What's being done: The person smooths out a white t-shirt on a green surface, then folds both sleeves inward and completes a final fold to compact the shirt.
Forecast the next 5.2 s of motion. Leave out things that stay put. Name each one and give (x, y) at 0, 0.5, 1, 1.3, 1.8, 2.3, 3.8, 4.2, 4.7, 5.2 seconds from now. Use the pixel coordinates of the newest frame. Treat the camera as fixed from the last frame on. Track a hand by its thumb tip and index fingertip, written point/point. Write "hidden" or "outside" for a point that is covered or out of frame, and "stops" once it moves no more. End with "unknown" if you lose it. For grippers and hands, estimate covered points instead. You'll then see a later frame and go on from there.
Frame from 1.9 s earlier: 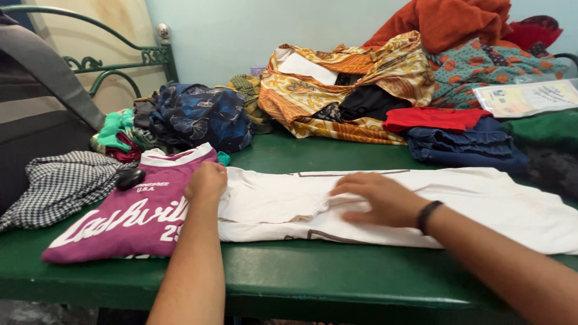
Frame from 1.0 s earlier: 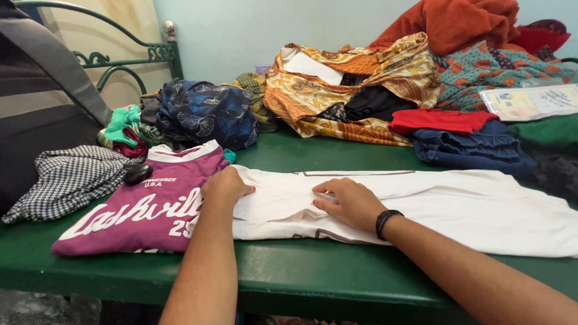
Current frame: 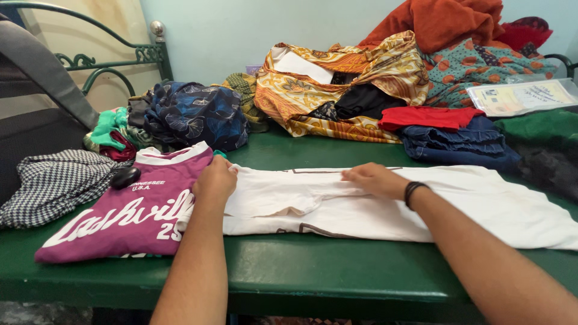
white printed t-shirt: (384, 206) (380, 205) (377, 204) (370, 201) (359, 188) (351, 194) (358, 197) stops
left hand: (235, 167)/(226, 167) (234, 165)/(225, 164) (232, 167)/(223, 167) (228, 166)/(222, 164) (218, 151)/(212, 151) (226, 165)/(220, 164) (231, 181)/(217, 181) (226, 182)/(219, 178) (225, 181)/(221, 176) (223, 181)/(225, 173)
right hand: (345, 175)/(345, 183) (401, 190)/(403, 188) (479, 190)/(480, 189) (477, 172)/(481, 171) (476, 146)/(484, 141) (456, 160)/(457, 159) (537, 190)/(555, 215) (542, 208)/(541, 199) (529, 197)/(529, 167) (530, 189)/(543, 172)

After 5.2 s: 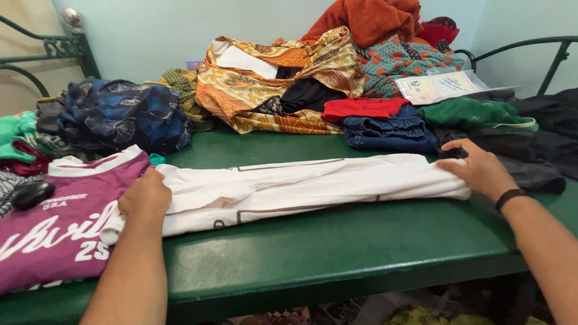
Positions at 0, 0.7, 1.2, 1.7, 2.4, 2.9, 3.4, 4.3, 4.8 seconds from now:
white printed t-shirt: (303, 186) (305, 191) (307, 193) (299, 190) (292, 192) (301, 190) (308, 191) (311, 198) (305, 195)
left hand: (157, 185)/(159, 175) (162, 187)/(153, 185) (163, 186)/(149, 180) (221, 190)/(209, 178) (220, 181)/(211, 172) (217, 188)/(199, 177) (197, 187)/(180, 182) (166, 170)/(164, 160) (167, 159)/(157, 161)
right hand: (441, 165)/(450, 149) (464, 204)/(452, 156) (506, 194)/(489, 165) (388, 200)/(380, 179) (382, 171)/(378, 163) (370, 180)/(379, 163) (412, 184)/(409, 169) (314, 180)/(313, 170) (310, 180)/(307, 170)

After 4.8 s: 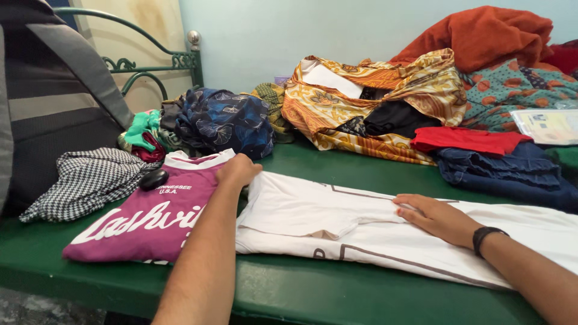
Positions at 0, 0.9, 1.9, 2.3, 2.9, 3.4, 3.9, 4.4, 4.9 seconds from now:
left hand: (258, 169)/(249, 169) (274, 184)/(272, 176) (274, 184)/(266, 177) (272, 200)/(264, 189) (306, 201)/(289, 182) (269, 186)/(271, 187) (249, 189)/(242, 179) (247, 192)/(241, 178) (291, 185)/(287, 173)

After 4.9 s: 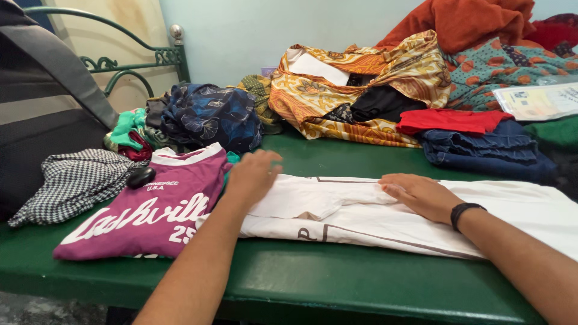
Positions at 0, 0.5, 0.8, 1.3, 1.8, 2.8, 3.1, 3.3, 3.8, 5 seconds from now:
white printed t-shirt: (384, 214) (392, 214) (393, 215) (395, 213) (396, 211) (403, 212) (406, 212) (407, 212) (403, 207) (326, 197)
left hand: (278, 171)/(274, 160) (292, 187)/(284, 175) (273, 185)/(269, 174) (283, 188)/(270, 175) (277, 184)/(264, 173) (277, 186)/(264, 174) (277, 191)/(267, 176) (277, 189)/(267, 174) (272, 180)/(268, 174) (263, 175)/(255, 164)
right hand: (387, 190)/(383, 183) (387, 199)/(383, 181) (393, 198)/(391, 181) (394, 195)/(394, 179) (447, 189)/(458, 175) (535, 197)/(559, 192) (543, 197)/(571, 192) (544, 195)/(573, 191) (470, 105)/(481, 79) (284, 153)/(292, 143)

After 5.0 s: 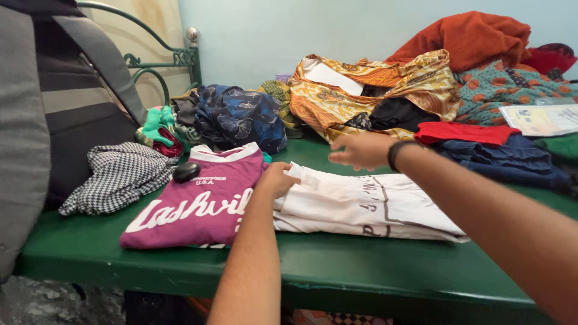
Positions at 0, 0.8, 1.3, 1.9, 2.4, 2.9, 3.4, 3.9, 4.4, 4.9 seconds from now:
white printed t-shirt: (361, 204) (401, 202) (393, 202) (387, 213) (397, 219) (382, 217) (382, 220) (375, 220) (375, 217) (371, 216)
left hand: (300, 182)/(290, 171) (346, 204)/(335, 188) (343, 203)/(326, 183) (348, 194)/(340, 191) (341, 195)/(325, 195) (331, 170)/(325, 158) (320, 164)/(317, 163) (318, 170)/(308, 168) (370, 194)/(355, 182) (373, 195)/(359, 177)
right hand: (332, 160)/(335, 151) (358, 196)/(363, 185) (444, 199)/(455, 195) (464, 229)/(456, 223) (463, 218)/(456, 219) (391, 167)/(383, 160) (378, 165)/(381, 162) (362, 164)/(365, 161) (361, 157)/(365, 157) (353, 169)/(357, 164)

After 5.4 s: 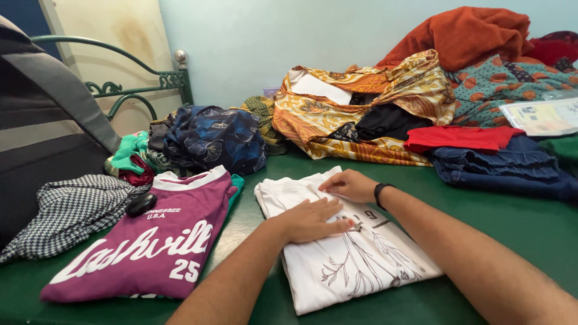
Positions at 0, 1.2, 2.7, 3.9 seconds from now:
white printed t-shirt: (340, 240) (345, 252) (344, 258) (339, 244)
left hand: (348, 224)/(339, 202) (330, 206)/(328, 178) (350, 246)/(337, 200) (302, 225)/(279, 210)
right hand: (330, 191)/(322, 190) (316, 323)/(297, 288) (334, 179)/(322, 177) (347, 194)/(366, 189)

